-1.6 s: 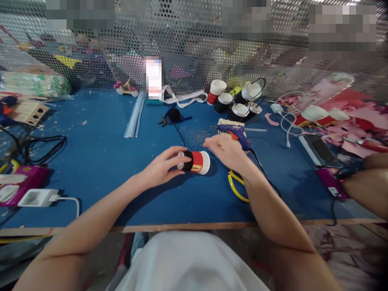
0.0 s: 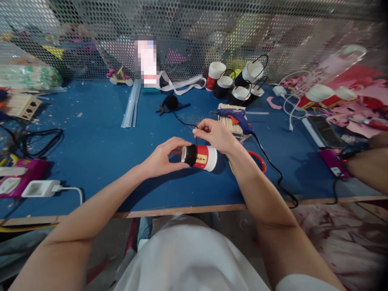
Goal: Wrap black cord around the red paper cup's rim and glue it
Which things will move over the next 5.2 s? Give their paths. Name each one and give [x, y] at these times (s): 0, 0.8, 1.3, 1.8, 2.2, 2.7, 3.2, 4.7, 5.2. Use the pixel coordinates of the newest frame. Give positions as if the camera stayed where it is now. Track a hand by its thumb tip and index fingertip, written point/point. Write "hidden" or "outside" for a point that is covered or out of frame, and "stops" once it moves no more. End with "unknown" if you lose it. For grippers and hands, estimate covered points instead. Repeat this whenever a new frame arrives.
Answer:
red paper cup with black cord wrapping: [200, 157] [198, 158] [196, 160] [195, 159] [187, 140] [187, 141] [187, 139] [191, 150] [187, 148]
black cord: [194, 127] [189, 133] [188, 134] [176, 124] stops
left hand: [187, 166]/[192, 146] [189, 165]/[193, 147] [187, 166]/[192, 148] [185, 167]/[192, 148] [183, 151]/[180, 136] [183, 152]/[181, 135] [183, 151]/[180, 134] [181, 161]/[186, 143] [179, 157]/[184, 142]
right hand: [190, 132]/[198, 133] [189, 138]/[195, 143] [188, 141]/[193, 144] [193, 131]/[196, 137] [191, 141]/[194, 153] [190, 142]/[197, 157] [191, 141]/[196, 155] [189, 157]/[188, 138] [220, 124]/[221, 117]

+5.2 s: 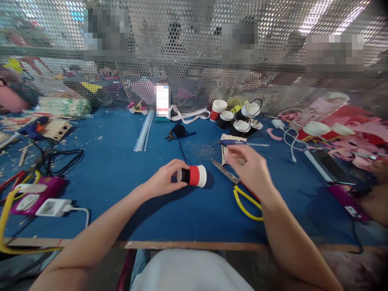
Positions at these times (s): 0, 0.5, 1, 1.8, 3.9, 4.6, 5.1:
blue hot glue gun: [233, 143] [237, 145] [240, 148] [222, 171] [224, 172] [224, 170] [223, 169]
right hand: [223, 156]/[224, 149] [241, 154]/[244, 151] [228, 158]/[231, 161] [220, 180]/[215, 180] [221, 180]/[216, 181] [226, 177]/[217, 179] [223, 176]/[215, 179]

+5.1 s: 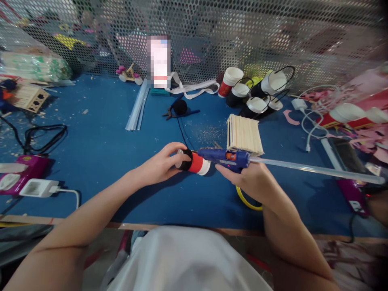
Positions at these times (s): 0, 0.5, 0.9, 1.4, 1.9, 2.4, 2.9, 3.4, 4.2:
red paper cup with black cord wrapping: [194, 162] [193, 162] [191, 161] [191, 159] [193, 164] [193, 164] [194, 163] [194, 167] [199, 175]
blue hot glue gun: [228, 158] [229, 163] [229, 166] [227, 168] [234, 153] [241, 139] [245, 126] [250, 134] [250, 134]
black cord: [182, 134] [182, 134] [182, 134] [182, 134] [182, 134] [182, 134] [182, 134] [184, 139] [203, 138]
left hand: [181, 168]/[189, 161] [183, 171]/[189, 155] [183, 170]/[187, 152] [184, 167]/[185, 150] [185, 173]/[188, 155] [183, 172]/[189, 158] [183, 170]/[190, 158] [183, 174]/[192, 164] [189, 180]/[194, 160]
right hand: [226, 165]/[216, 166] [227, 171]/[215, 172] [221, 172]/[219, 174] [218, 175]/[222, 178] unknown

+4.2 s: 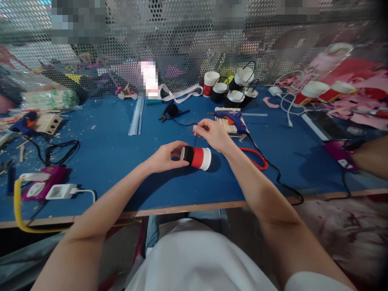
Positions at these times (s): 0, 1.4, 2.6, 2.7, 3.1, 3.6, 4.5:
red paper cup with black cord wrapping: [196, 158] [197, 155] [200, 161] [200, 161] [193, 150] [191, 150] [189, 147]
blue hot glue gun: [234, 118] [234, 118] [234, 118] [234, 118] [234, 118] [232, 115] [235, 104]
black cord: [193, 126] [186, 133] [186, 132] [189, 129] [179, 127] stops
left hand: [188, 163]/[190, 147] [189, 162]/[189, 147] [189, 168]/[199, 153] [189, 168]/[199, 153] [183, 159]/[189, 143] [184, 155]/[187, 143] [184, 154]/[185, 142]
right hand: [193, 127]/[197, 132] [189, 137]/[193, 142] [186, 141]/[190, 143] [189, 138]/[192, 140] [230, 107]/[230, 111] [234, 124]/[237, 116] [227, 121]/[232, 118]

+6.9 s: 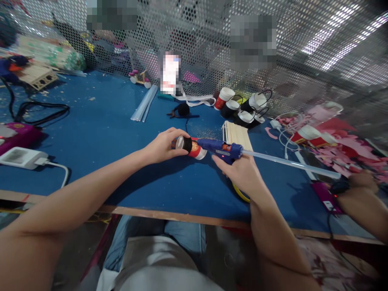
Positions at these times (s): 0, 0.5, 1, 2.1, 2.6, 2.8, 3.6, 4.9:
red paper cup with black cord wrapping: [192, 148] [191, 148] [192, 149] [191, 148] [191, 146] [192, 148] [194, 148] [204, 162]
blue hot glue gun: [222, 150] [223, 150] [223, 150] [222, 150] [223, 150] [223, 149] [241, 128] [246, 136]
black cord: [187, 127] [187, 127] [187, 127] [187, 127] [187, 127] [187, 127] [187, 127] [203, 133]
left hand: [186, 152]/[189, 139] [187, 151]/[187, 139] [185, 154]/[189, 141] [186, 149]/[185, 139] [185, 153]/[187, 140] [185, 155]/[189, 141] [186, 155]/[189, 141] [193, 168]/[200, 155]
right hand: [213, 156]/[224, 168] [214, 158]/[225, 170] [214, 156]/[224, 168] [214, 158]/[225, 170] [214, 157]/[224, 168] [214, 156]/[222, 165] [232, 136]/[234, 139] [204, 134]/[202, 140]

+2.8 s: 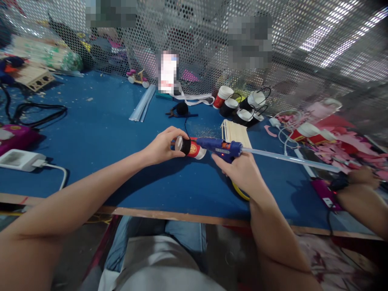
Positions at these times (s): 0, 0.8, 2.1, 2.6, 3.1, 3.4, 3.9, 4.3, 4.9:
red paper cup with black cord wrapping: [191, 148] [193, 147] [203, 162] [201, 162] [205, 165] [205, 164] [202, 162] [200, 163] [205, 168]
blue hot glue gun: [222, 148] [240, 127] [244, 134] stops
black cord: [186, 126] [186, 126] [204, 132] [209, 136] [204, 134] [201, 136] stops
left hand: [184, 155]/[188, 140] [185, 155]/[188, 141] [192, 168]/[199, 155] [192, 167]/[194, 150] [193, 171]/[200, 155] [193, 170]/[202, 156] [189, 167]/[200, 147] [193, 165]/[195, 149] [193, 173]/[205, 154]
right hand: [213, 155]/[222, 164] [231, 135]/[233, 137] [202, 134]/[200, 140] [209, 127]/[211, 136] [201, 135]/[205, 143] [197, 143]/[203, 148] [199, 142]/[203, 148] [197, 142]/[203, 148] [198, 137]/[202, 144]

